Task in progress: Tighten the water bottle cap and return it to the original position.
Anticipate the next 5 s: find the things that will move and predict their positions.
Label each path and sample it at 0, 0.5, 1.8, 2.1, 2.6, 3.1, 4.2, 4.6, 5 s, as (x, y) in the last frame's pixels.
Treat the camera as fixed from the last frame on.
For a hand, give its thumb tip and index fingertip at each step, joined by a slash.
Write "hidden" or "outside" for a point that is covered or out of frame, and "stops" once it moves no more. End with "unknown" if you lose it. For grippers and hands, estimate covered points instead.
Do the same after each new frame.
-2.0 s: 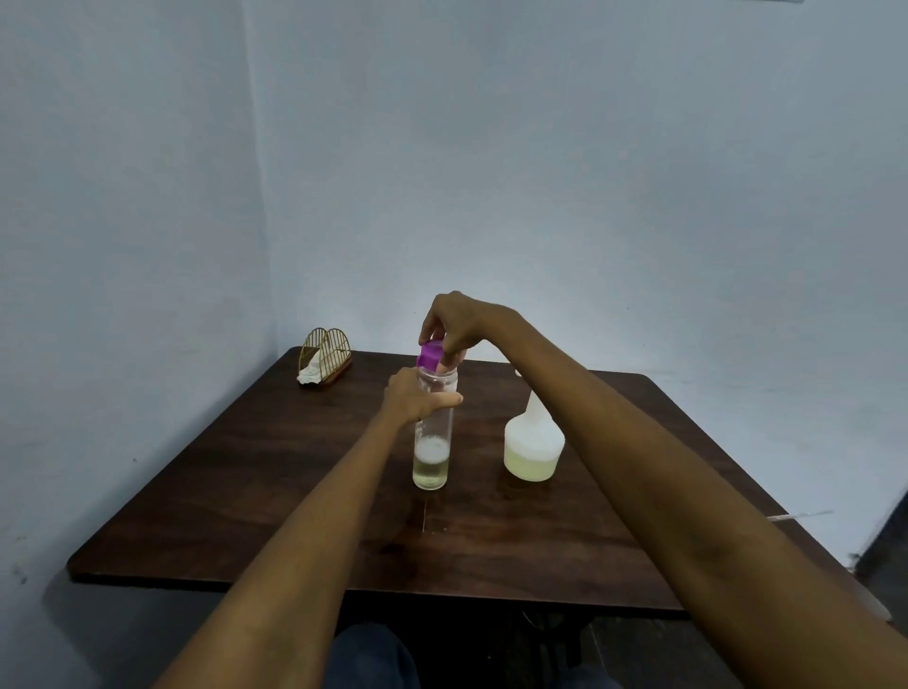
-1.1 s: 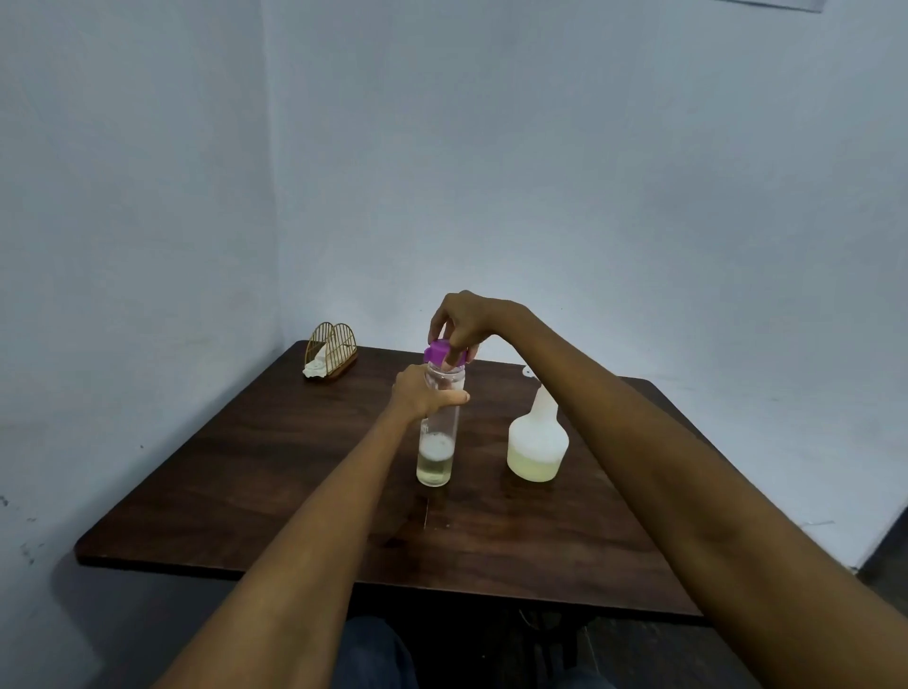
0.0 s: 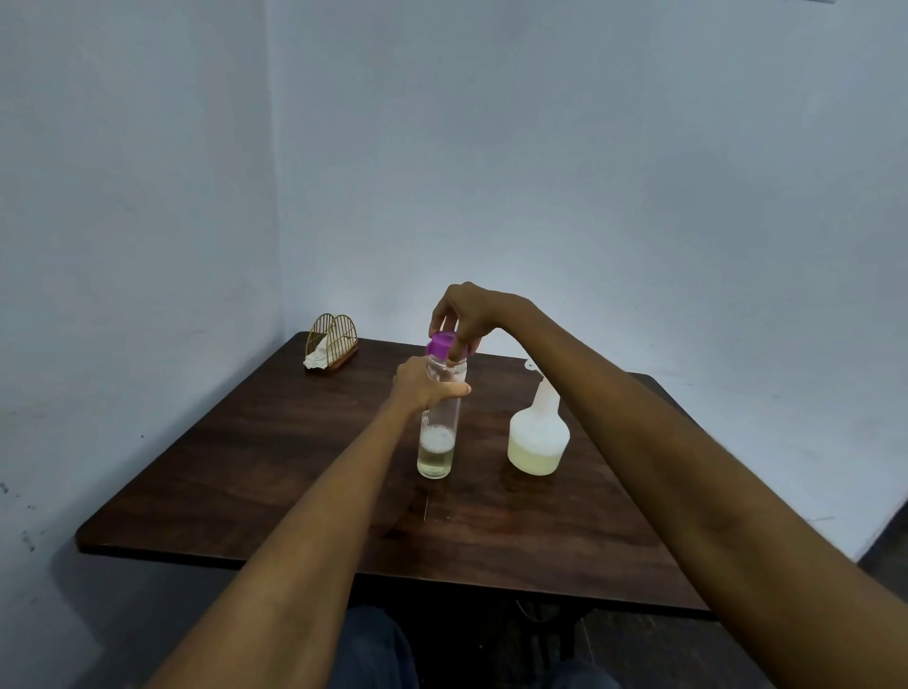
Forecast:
clear water bottle: (440, 420) (441, 419) (442, 420) (445, 412) (437, 383) (406, 341) (409, 320) stops
purple bottle cap: (444, 345) (447, 346) (444, 341) (446, 339) (436, 318) (402, 289) (404, 274) (410, 275) (415, 276)
left hand: (467, 387)/(449, 374) (466, 386)/(450, 373) (471, 383)/(448, 377) (454, 397)/(442, 371) (384, 405)/(386, 375) (341, 400)/(335, 379) (347, 400)/(337, 370) (343, 380)/(341, 364) (341, 398)/(336, 380)
right hand: (452, 360)/(437, 338) (430, 299)/(463, 339) (429, 338)/(450, 328) (441, 349)/(435, 336) (433, 324)/(425, 311) (402, 293)/(401, 281) (407, 275)/(410, 270) (394, 268)/(408, 249) (487, 270)/(496, 278)

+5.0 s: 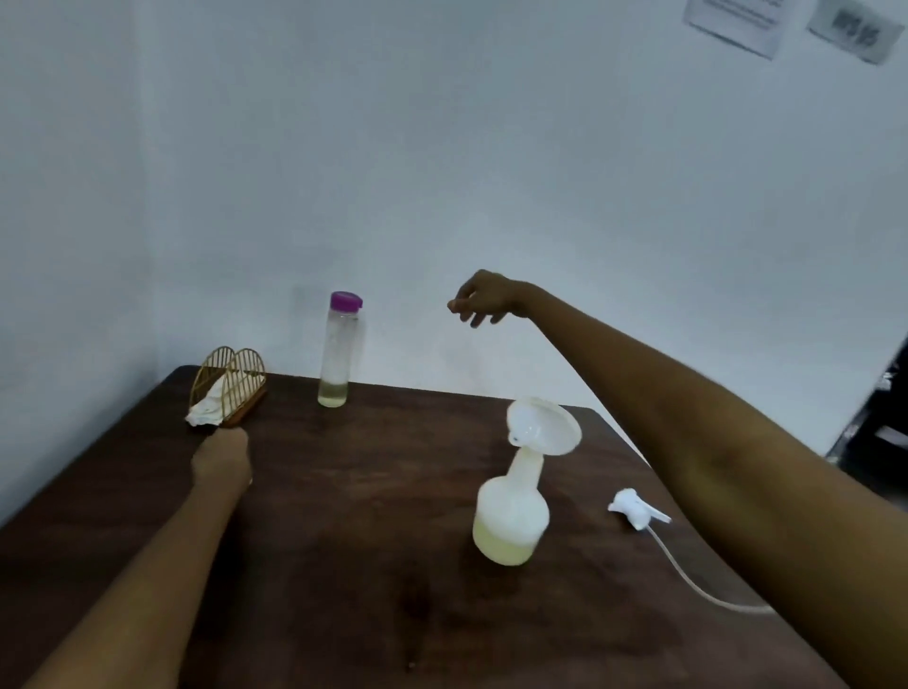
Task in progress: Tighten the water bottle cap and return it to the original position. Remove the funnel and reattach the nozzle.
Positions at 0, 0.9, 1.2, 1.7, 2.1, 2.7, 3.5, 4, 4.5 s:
white plastic funnel: (543, 428) (546, 444) (542, 443) (545, 437) (547, 434) (564, 404) (552, 437) (500, 374) (444, 383)
left hand: (244, 474)/(236, 446) (542, 519)/(493, 466) (533, 522)/(499, 473) (535, 514)/(492, 472) (539, 516)/(495, 469) (538, 515)/(492, 467) (540, 515)/(495, 469) (467, 478)/(441, 466) (314, 478)/(287, 451)
right hand: (449, 307)/(457, 315) (536, 455)/(524, 409) (532, 446)/(523, 425) (577, 420)/(580, 421) (587, 434)/(581, 433) (604, 402)/(603, 404) (595, 437)/(582, 441) (534, 368)/(536, 375) (408, 392)/(398, 396)

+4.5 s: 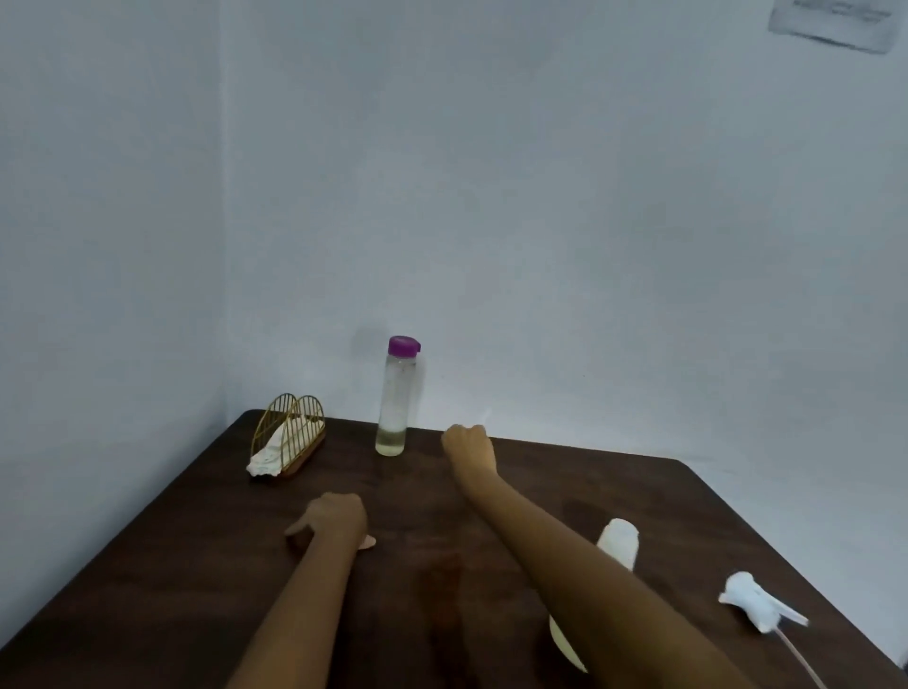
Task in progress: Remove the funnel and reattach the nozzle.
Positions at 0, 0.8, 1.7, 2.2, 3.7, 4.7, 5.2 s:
white plastic funnel: (509, 439) (448, 443) (471, 465) stops
translucent spray bottle: (596, 590) (596, 590) (601, 607) (592, 603) (592, 602) (592, 602) (581, 619)
white spray nozzle with tube: (758, 602) (758, 602) (758, 602) (729, 597) (823, 407) (618, 487) (628, 491)
left hand: (369, 541)/(342, 507) (359, 539)/(341, 496) (649, 620)/(582, 530) (628, 580)/(587, 557) (630, 584)/(582, 550) (631, 583)/(584, 550) (606, 579)/(588, 557)
right hand: (470, 445)/(458, 449) (454, 462)/(444, 460) (747, 607)/(731, 591) (721, 608)/(721, 588) (786, 402)/(801, 414) (615, 535)/(624, 522) (603, 529)/(631, 518)

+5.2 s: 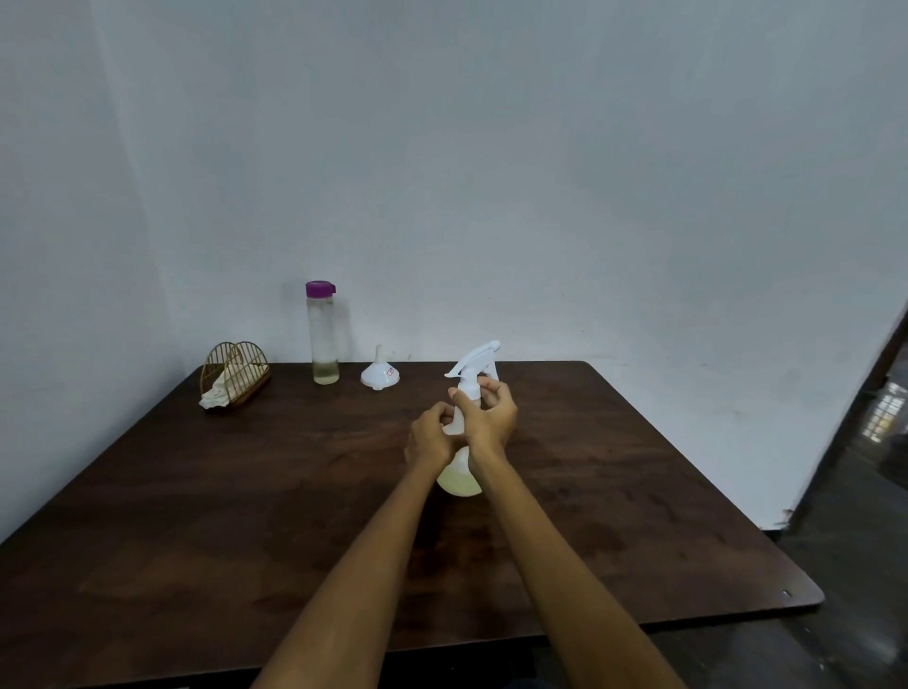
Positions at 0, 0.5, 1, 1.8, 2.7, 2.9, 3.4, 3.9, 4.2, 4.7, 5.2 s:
white spray nozzle with tube: (474, 364) (473, 360) (469, 359) (473, 343) (478, 362) (479, 365) (483, 364) (476, 366) (472, 379) (474, 375) (461, 374)
left hand: (465, 429)/(456, 418) (481, 426)/(457, 420) (483, 427)/(456, 417) (481, 426)/(456, 415) (461, 428)/(456, 418) (459, 422)/(457, 417) (484, 426)/(456, 416) stops
right hand: (451, 391)/(474, 382) (460, 384)/(480, 398) (462, 383)/(456, 382) (469, 369)/(456, 361) (450, 379)/(472, 387) (457, 390)/(473, 378) (497, 372)/(516, 354) (479, 358)/(491, 356) (461, 339)/(494, 381) (454, 399)/(470, 368) (460, 392)/(468, 360)

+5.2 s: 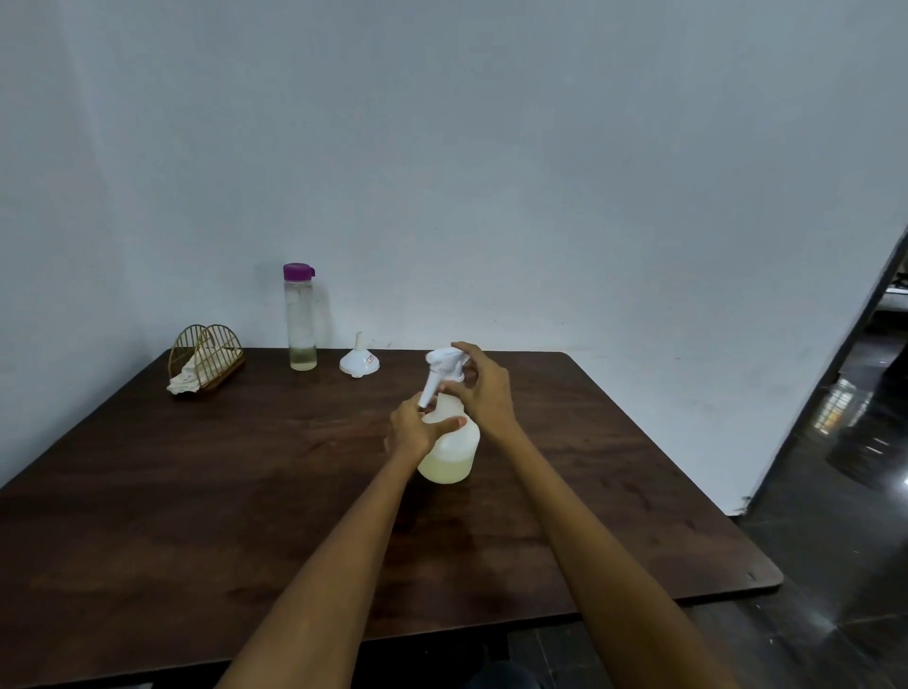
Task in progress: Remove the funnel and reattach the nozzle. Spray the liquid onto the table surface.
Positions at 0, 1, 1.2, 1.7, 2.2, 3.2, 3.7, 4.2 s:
translucent spray bottle: (450, 445) (450, 445) (447, 449) (449, 448) (447, 464) (463, 553) (461, 562) (458, 560)
white spray nozzle with tube: (445, 364) (443, 359) (443, 356) (443, 359) (442, 370) (364, 446) (359, 459) (355, 460)
left hand: (464, 414)/(438, 404) (461, 417)/(442, 407) (458, 416)/(441, 408) (457, 417)/(438, 407) (451, 442)/(439, 419) (210, 601)/(161, 534) stops
right hand: (444, 382)/(452, 349) (446, 393)/(469, 359) (445, 388)/(450, 375) (441, 387)/(448, 372) (413, 395)/(420, 378) (321, 456)/(337, 474) (329, 475)/(333, 488) (324, 480)/(336, 501)

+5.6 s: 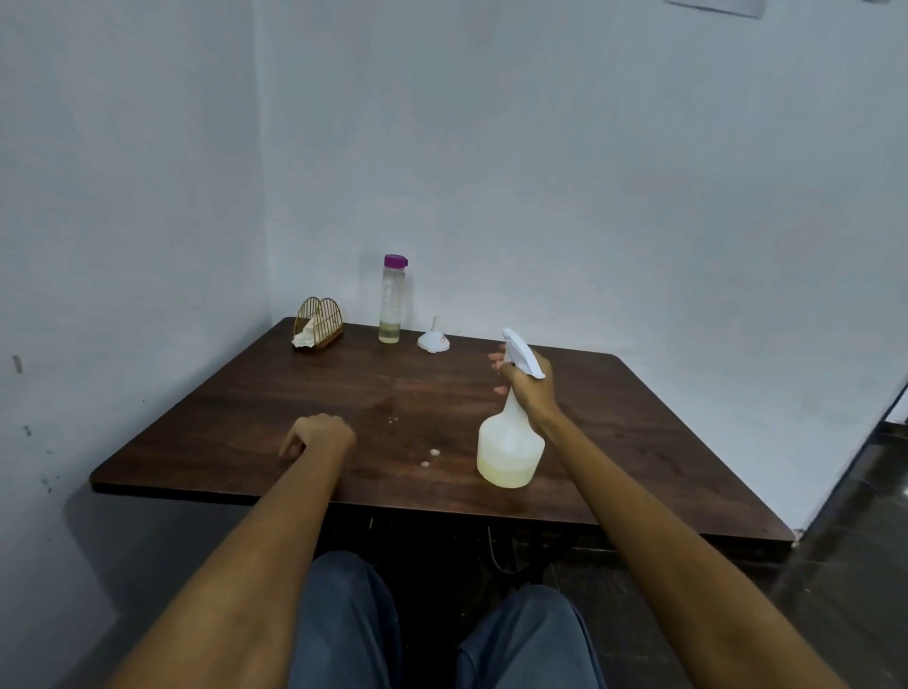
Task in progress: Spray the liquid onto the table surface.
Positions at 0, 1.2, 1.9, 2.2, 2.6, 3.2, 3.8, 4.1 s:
translucent spray bottle: (509, 445) (569, 455) (561, 458) (547, 458) (533, 462) (540, 464) (613, 483) (608, 478)
white spray nozzle with tube: (521, 355) (510, 376) (489, 387) (475, 385) (464, 386) (463, 394) (537, 405) (534, 398)
left hand: (328, 460)/(314, 450) (340, 455)/(319, 431) stops
right hand: (502, 365)/(501, 347) (486, 379)/(495, 402) (469, 395)/(483, 408) (464, 399)/(457, 400) (450, 402)/(452, 403) (450, 411)/(448, 408) (522, 416)/(528, 416) (520, 414)/(530, 416)

